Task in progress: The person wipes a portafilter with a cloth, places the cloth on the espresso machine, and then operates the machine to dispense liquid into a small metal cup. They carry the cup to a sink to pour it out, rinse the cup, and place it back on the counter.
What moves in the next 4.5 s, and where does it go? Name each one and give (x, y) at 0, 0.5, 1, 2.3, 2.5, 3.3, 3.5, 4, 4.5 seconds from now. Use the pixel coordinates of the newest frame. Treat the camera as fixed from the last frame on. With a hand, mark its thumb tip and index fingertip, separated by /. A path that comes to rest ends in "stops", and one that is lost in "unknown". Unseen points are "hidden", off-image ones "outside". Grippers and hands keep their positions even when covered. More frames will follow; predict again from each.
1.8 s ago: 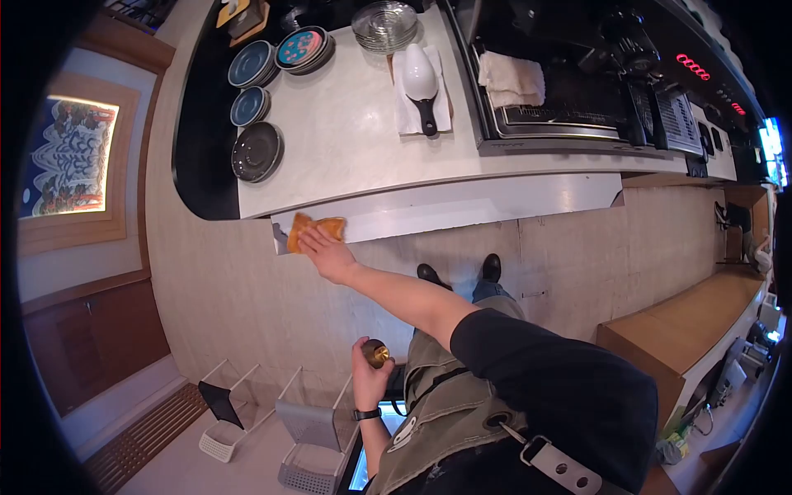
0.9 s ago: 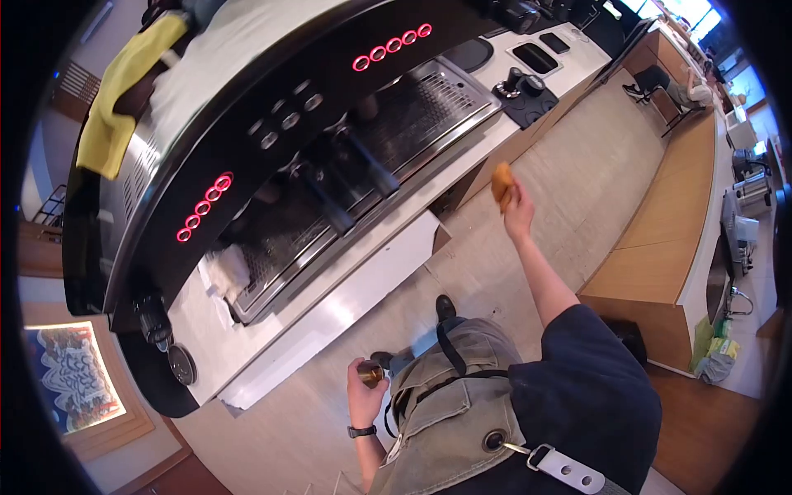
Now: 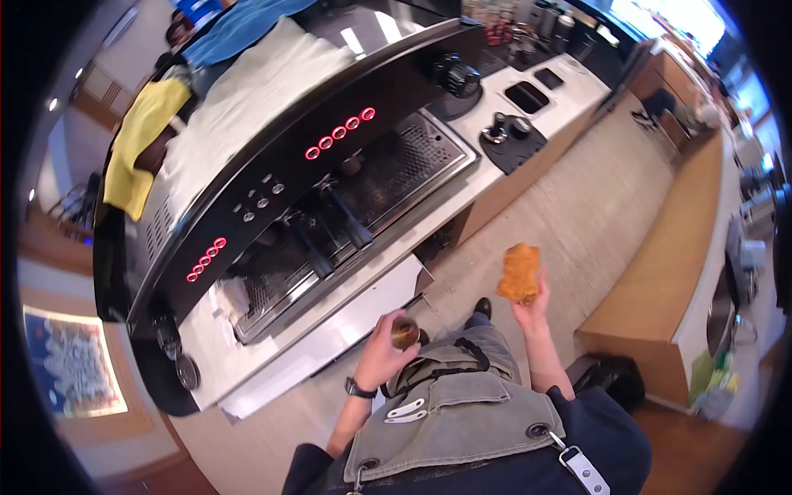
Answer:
orange cloth: (520, 273) (574, 209) (627, 196) (608, 85) (609, 88) (609, 93) (600, 84) (543, 75) (559, 94)
small metal cup: (403, 332) (395, 169) (393, 154) stops
black square coffee scale: (548, 78) (548, 78) (548, 78) (548, 78) (548, 78) (550, 77) (549, 78) (571, 130) (570, 139)
left hand: (417, 345)/(401, 312) (415, 172)/(374, 159) (513, 156)/(498, 148) (609, 65)/(600, 58) (594, 82)/(590, 84) (566, 81)/(548, 60) (563, 82)/(545, 59) (590, 126)/(558, 112) (589, 138)/(557, 120)
right hand: (541, 268)/(523, 258) (586, 206)/(571, 199) (635, 195)/(626, 188) (613, 72)/(597, 73) (609, 68)/(598, 73) (609, 87)/(600, 85) (600, 79)/(594, 75) (550, 89)/(541, 77) (559, 105)/(550, 88)

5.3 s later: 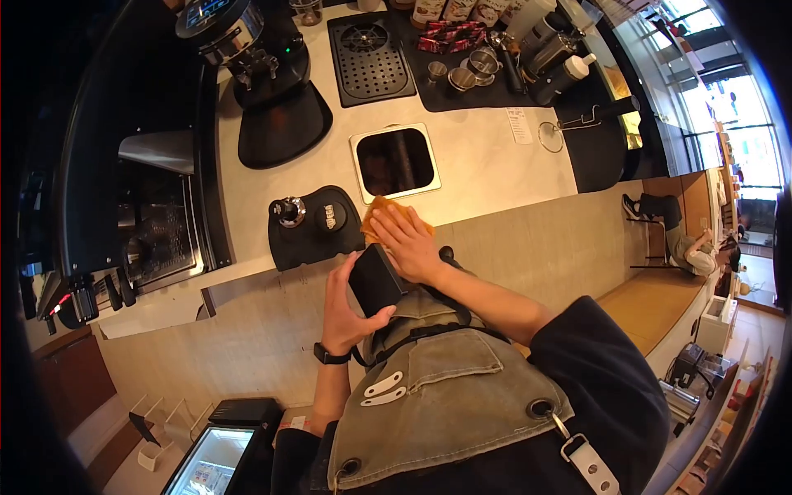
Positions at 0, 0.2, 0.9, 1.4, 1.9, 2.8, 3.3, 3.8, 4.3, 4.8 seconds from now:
orange cloth: (394, 222) (491, 192) (459, 154) (461, 173) (506, 159) (526, 182) (533, 186) (522, 143) (482, 145) (483, 148)
black square coffee scale: (375, 281) (377, 274) (385, 271) (391, 273) (413, 257) (476, 136) (496, 134) (506, 127) (458, 142) (461, 148)
left hand: (391, 307)/(355, 254) (390, 304)/(357, 249) (398, 302)/(365, 243) (403, 302)/(372, 245) (424, 285)/(395, 227) (478, 158)/(470, 112) (495, 159)/(490, 108) (519, 139)/(482, 105) (436, 131)/(443, 111) (443, 129)/(456, 111)
right hand: (390, 250)/(383, 218) (480, 213)/(478, 192) (451, 163)/(439, 152) (453, 179)/(441, 164) (480, 177)/(489, 155) (514, 204)/(516, 173) (534, 193)/(528, 180) (538, 170)/(513, 141) (494, 167)/(471, 127) (493, 164)/(484, 136)

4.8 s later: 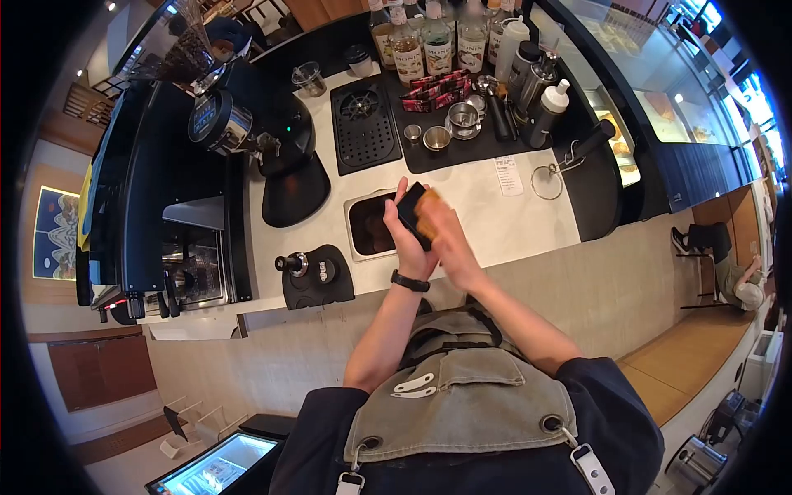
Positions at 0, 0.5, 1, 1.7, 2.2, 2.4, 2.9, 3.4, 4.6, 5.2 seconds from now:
orange cloth: (429, 214) (468, 190) (520, 273) (545, 265) (511, 238) (440, 264) (496, 252) (386, 309) (205, 271) (206, 270)
black square coffee scale: (415, 214) (473, 227) (477, 196) (476, 181) stops
left hand: (383, 203)/(407, 179) (471, 264)/(455, 195) (476, 222)/(462, 171) (472, 205)/(472, 160) (447, 245)/(438, 228) (416, 284)/(410, 273) (404, 347)/(400, 338) (322, 411)/(321, 399) (208, 346)/(210, 339) (117, 328)/(111, 329)
right hand: (437, 229)/(433, 201) (493, 193)/(471, 191) (541, 246)/(521, 242) (563, 247)/(549, 241) (509, 250)/(504, 225) (447, 280)/(431, 261) (481, 268)/(476, 244) (361, 311)/(355, 307) (186, 304)/(191, 296) (172, 303)/(179, 303)

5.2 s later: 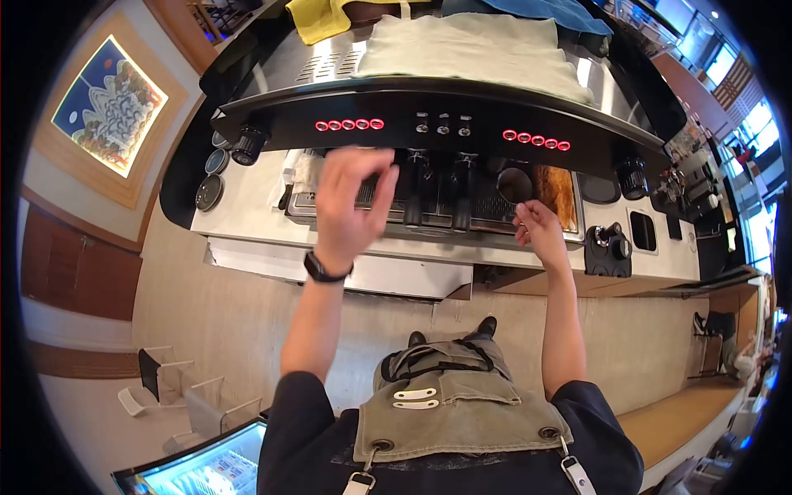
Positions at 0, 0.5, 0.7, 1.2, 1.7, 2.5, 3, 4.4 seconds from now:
small metal cup: (515, 186) (449, 159) (447, 154) (444, 154) (444, 155) (441, 170) (553, 287) outside
left hand: (396, 173)/(394, 160) (443, 123)/(470, 62) (446, 126)/(467, 55) (440, 126)/(467, 59) (441, 121)/(455, 68) (349, 164)/(355, 147) (512, 303)/(518, 271) (675, 473)/(674, 477)
right hand: (517, 206)/(514, 213) (447, 169)/(446, 180) (444, 163)/(444, 169) (441, 161)/(442, 171) (442, 162)/(442, 168) (449, 187)/(448, 196) (557, 314)/(551, 318) outside

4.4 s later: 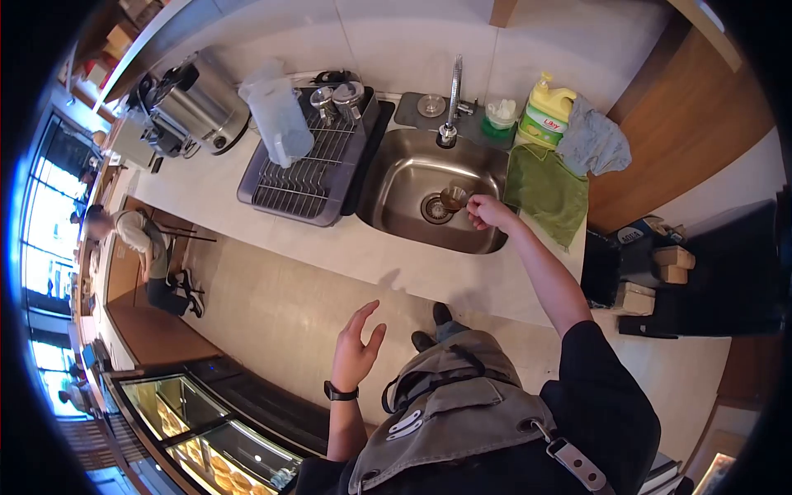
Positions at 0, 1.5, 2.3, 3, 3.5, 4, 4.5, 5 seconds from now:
small metal cup: (453, 199) (432, 196) (435, 188) (443, 173) (442, 162) (434, 183) (437, 167) (448, 166)
left hand: (386, 330)/(378, 307) (419, 117)/(424, 118) (442, 182)/(442, 181) (447, 168)/(443, 158) (449, 174)/(430, 142) (439, 170)/(436, 168) (447, 182)/(425, 156) (455, 164)/(449, 159)
right hand: (467, 204)/(468, 210) (442, 186)/(440, 192) (446, 173)/(447, 180) (463, 178)/(465, 171) (472, 192)/(472, 187) (467, 179)/(467, 175) (467, 142)/(461, 134) (470, 104)/(468, 102)

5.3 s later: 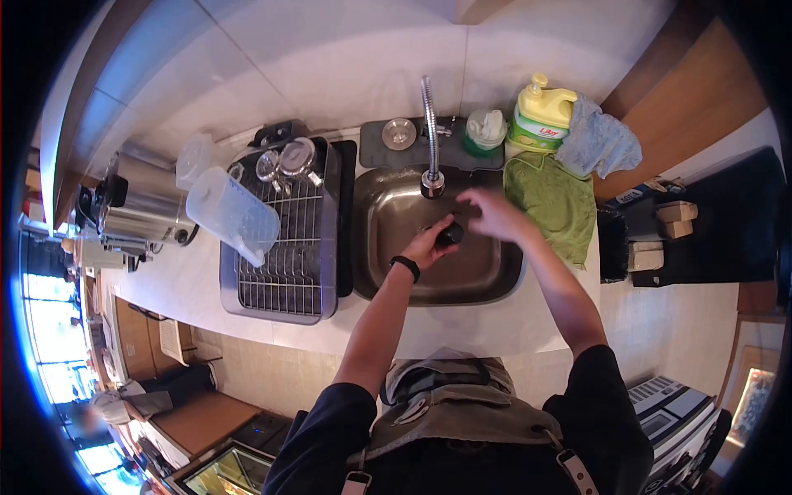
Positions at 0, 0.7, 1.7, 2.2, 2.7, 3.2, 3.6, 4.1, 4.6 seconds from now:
small metal cup: (448, 235) (471, 256) (496, 235) (471, 238) (467, 266) (502, 317) (469, 247) (490, 277) (588, 459)
left hand: (447, 217)/(452, 222) (432, 249)/(425, 243) (473, 251)/(457, 233) (453, 255)/(443, 241) (441, 249)/(438, 241) (465, 311)/(485, 282) (446, 242)/(448, 231) (457, 284)/(457, 254) (567, 470)/(608, 463)
right hand: (469, 226)/(460, 199) (470, 270)/(470, 245) (491, 270)/(484, 209) (464, 269)/(467, 232) (451, 271)/(465, 245) (471, 365)/(483, 285) (450, 272)/(469, 234) (515, 275)/(488, 262) (600, 461)/(602, 440)

